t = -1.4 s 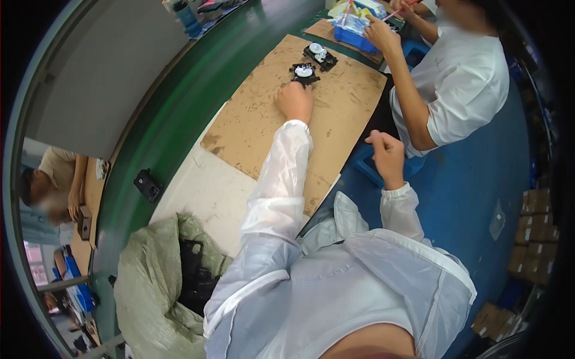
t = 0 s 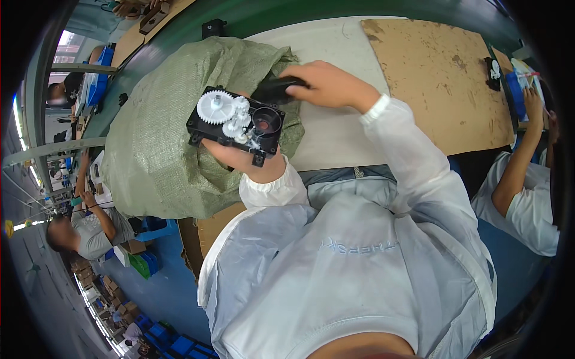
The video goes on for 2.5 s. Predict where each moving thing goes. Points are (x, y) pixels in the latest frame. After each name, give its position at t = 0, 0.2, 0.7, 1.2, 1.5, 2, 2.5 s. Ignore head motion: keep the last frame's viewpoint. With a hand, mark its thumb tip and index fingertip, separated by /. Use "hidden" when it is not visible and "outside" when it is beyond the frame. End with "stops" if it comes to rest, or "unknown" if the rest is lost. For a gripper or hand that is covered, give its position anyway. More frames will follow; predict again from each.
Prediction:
black gearbox housing with white gears: (235, 121) (251, 110) (299, 62) (343, 53) stops
black plastic gearbox cover: (279, 89) (330, 82) (359, 54) (372, 51) (371, 50) (368, 51) (363, 49)
left hand: (204, 122)/(207, 104) (208, 113)/(223, 90) (252, 46)/(267, 37) (303, 19)/(317, 27) (304, 20)/(318, 30) (300, 21)/(315, 33) (308, 22)/(321, 33)
right hand: (297, 95)/(287, 78) (339, 82)/(337, 69) (363, 60)/(347, 40) (379, 51)/(357, 24) (378, 53)/(354, 25) (376, 52)/(351, 25) (372, 51)/(352, 31)

